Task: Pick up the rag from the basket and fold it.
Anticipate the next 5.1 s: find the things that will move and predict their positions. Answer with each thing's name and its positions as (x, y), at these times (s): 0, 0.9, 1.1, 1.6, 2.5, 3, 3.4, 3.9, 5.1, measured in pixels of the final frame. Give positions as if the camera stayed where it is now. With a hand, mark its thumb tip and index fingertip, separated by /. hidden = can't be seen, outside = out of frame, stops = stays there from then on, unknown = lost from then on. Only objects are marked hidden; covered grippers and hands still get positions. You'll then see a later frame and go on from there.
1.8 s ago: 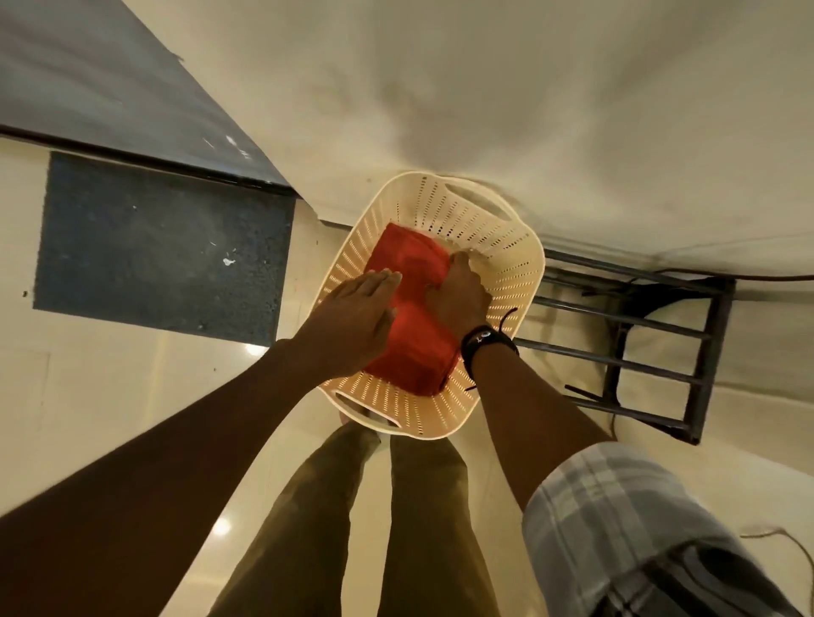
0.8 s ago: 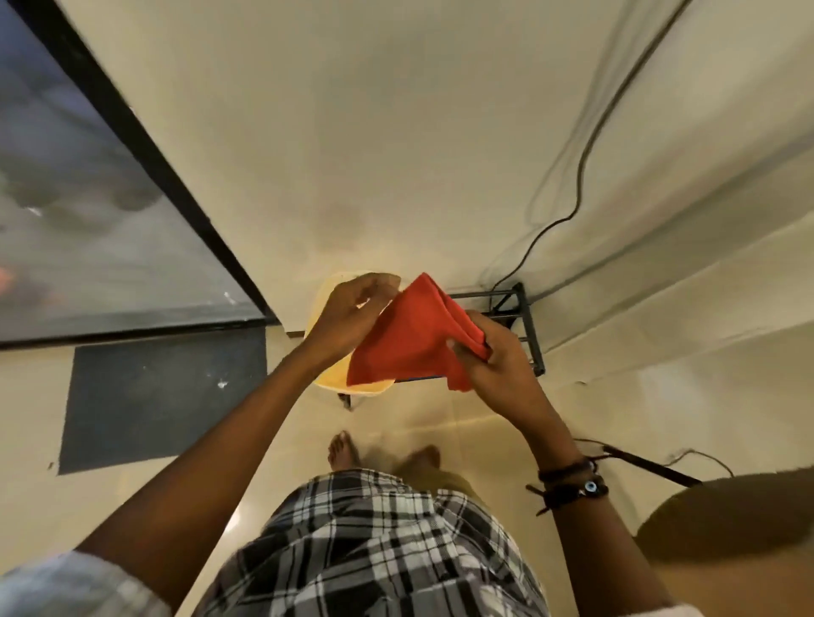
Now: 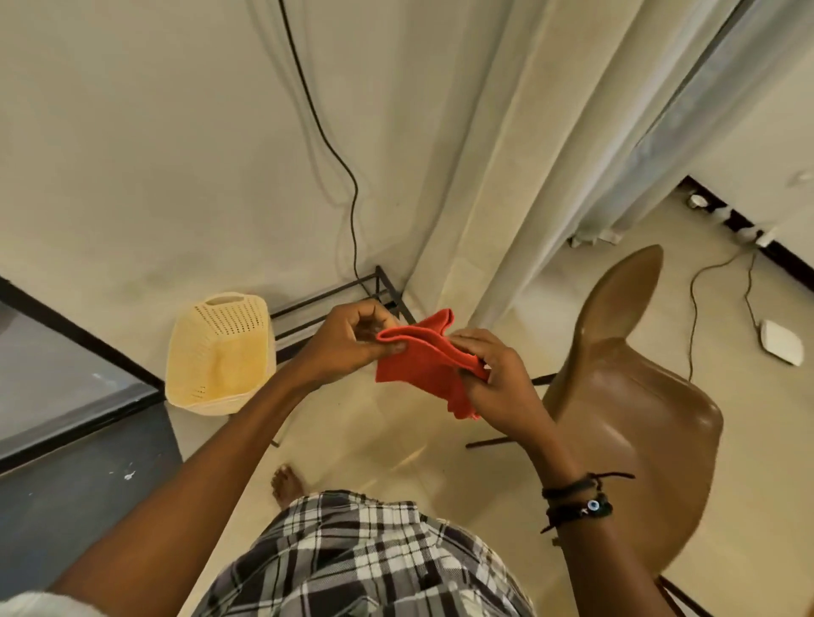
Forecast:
red rag: (429, 360) (504, 340) (497, 340) (491, 325) (532, 384) (550, 538) outside outside outside
left hand: (402, 348)/(398, 334) (531, 340)/(534, 332) (528, 330)/(531, 325) (522, 319)/(544, 308) (465, 390)/(485, 370) (543, 481)/(540, 470) outside outside outside
right hand: (451, 365)/(431, 338) (509, 362)/(526, 349) (521, 346)/(530, 332) (532, 320)/(540, 316) (584, 398)/(579, 394) outside outside outside outside

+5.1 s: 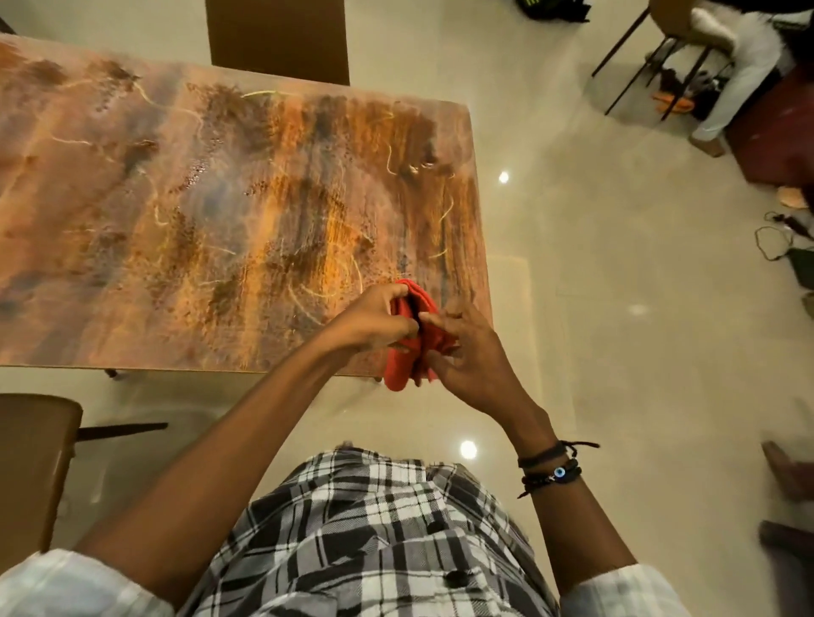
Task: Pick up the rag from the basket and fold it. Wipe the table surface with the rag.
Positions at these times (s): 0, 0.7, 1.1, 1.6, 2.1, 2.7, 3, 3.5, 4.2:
red rag: (410, 336) (465, 320) (478, 322) (485, 327) (468, 325) (465, 264) (462, 221) (451, 296) (451, 300)
left hand: (412, 330)/(423, 312) (446, 302)/(445, 255) (479, 316)/(473, 297) (480, 339)/(452, 295) (429, 245)/(418, 230) (420, 249)/(416, 226) (420, 250)/(416, 225) (417, 249)/(414, 234) (401, 232)/(397, 218)
right hand: (431, 351)/(420, 312) (487, 306)/(485, 278) (507, 305)/(504, 306) (499, 317)/(513, 296) (461, 302)/(483, 285) (449, 246)/(466, 225) (446, 202)/(460, 183) (433, 285)/(446, 261) (436, 283)/(446, 260)

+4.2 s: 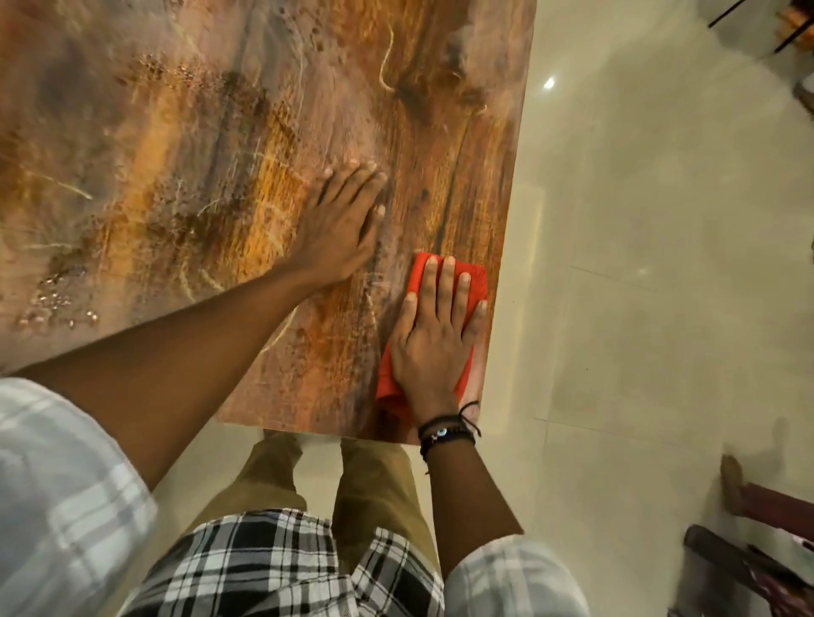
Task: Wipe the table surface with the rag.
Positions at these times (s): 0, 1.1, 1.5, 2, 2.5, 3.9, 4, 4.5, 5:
red rag: (432, 331) (508, 1) (490, 152) (481, 121) outside (514, 29) (508, 59) (458, 300) (392, 411)
left hand: (377, 208)/(377, 177) (396, 104)/(388, 67) (397, 103)/(386, 71) (398, 104)/(387, 70) (397, 102)/(387, 66) (394, 106)/(387, 68) (394, 105)/(387, 71) (365, 258)/(370, 217) (329, 310)/(333, 268)
right hand: (415, 301)/(439, 264) outside (470, 119)/(490, 82) (465, 77)/(481, 45) outside outside (492, 18)/outside (439, 268)/(463, 232) (368, 385)/(397, 345)

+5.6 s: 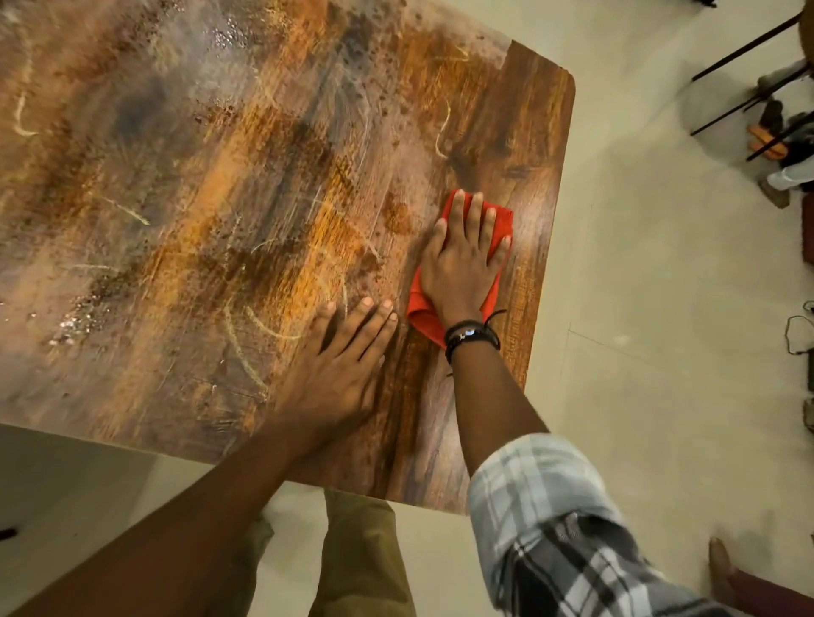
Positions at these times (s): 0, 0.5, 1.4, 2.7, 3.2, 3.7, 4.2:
red rag: (459, 267) (405, 392) (436, 435) (496, 69) (455, 185) (488, 57) (482, 178)
left hand: (377, 364)/(387, 315) (373, 354)/(377, 305) (379, 345)/(379, 304) (405, 125)/(394, 93) (413, 129)/(395, 95) (401, 138)/(395, 99) (402, 139)/(397, 95)
right hand: (446, 228)/(466, 197) (376, 367)/(406, 326) (395, 401)/(424, 362) (472, 36)/(496, 14) (425, 156)/(444, 123) (468, 14)/(479, 1) (453, 149)/(470, 120)

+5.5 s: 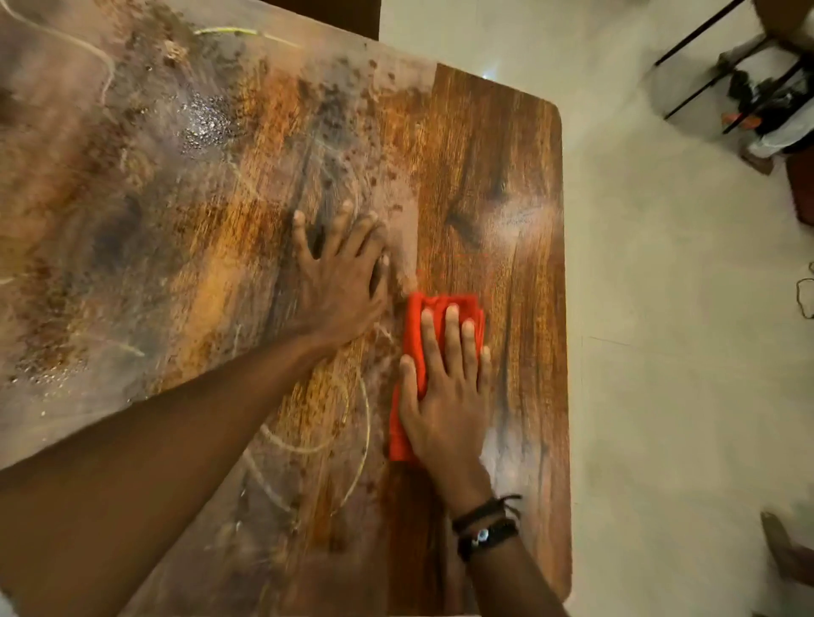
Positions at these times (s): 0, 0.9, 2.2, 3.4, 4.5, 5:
red rag: (436, 375) (432, 193) (366, 486) (525, 542) (343, 486) (405, 254)
left hand: (385, 260)/(379, 234) (366, 309)/(370, 269) (272, 454)/(281, 406) (276, 452)/(280, 397) (255, 406)/(268, 364) (314, 221)/(311, 194)
right hand: (411, 362)/(434, 316) (409, 170)/(433, 143) (337, 463)/(372, 409) (516, 520)/(548, 480) (272, 477)/(289, 414) (366, 224)/(385, 191)

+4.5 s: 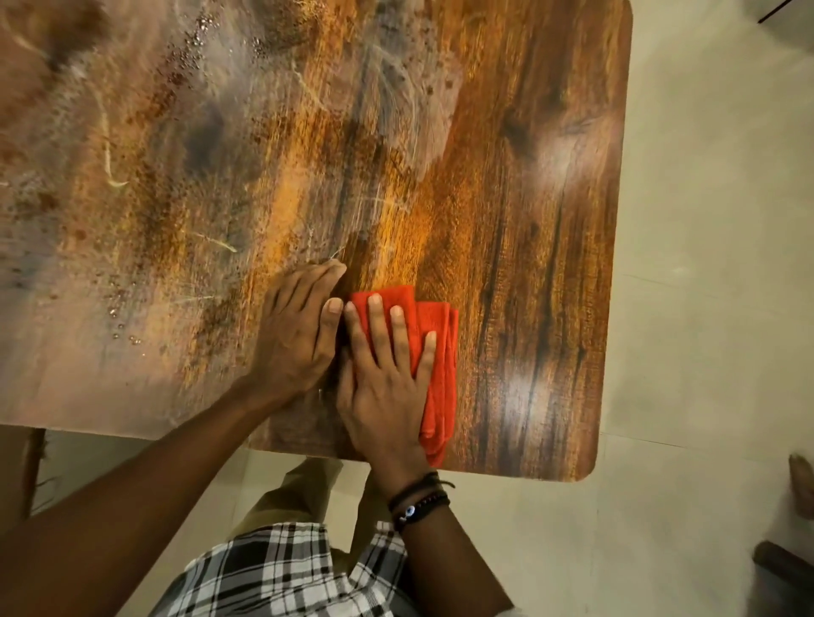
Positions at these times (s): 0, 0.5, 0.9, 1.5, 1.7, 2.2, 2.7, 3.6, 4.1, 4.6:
red rag: (403, 369) (460, 169) (465, 126) (445, 209) (466, 111) outside (444, 128) (438, 7) (391, 211) (417, 108)
left hand: (333, 295)/(339, 265) (376, 133)/(372, 106) (373, 140)/(371, 104) (376, 109)/(369, 76) (383, 98)/(373, 55) (383, 100)/(375, 65) (370, 95)/(357, 56) (367, 90)/(354, 55) (303, 142)/(300, 113) (306, 152)/(305, 114)
right hand: (345, 358)/(358, 308) (424, 137)/(442, 103) (428, 98)/(447, 63) (402, 187)/(418, 145) (429, 86)/(448, 50) outside (399, 110)/(414, 69) outside (346, 184)/(369, 145) (381, 71)/(406, 39)

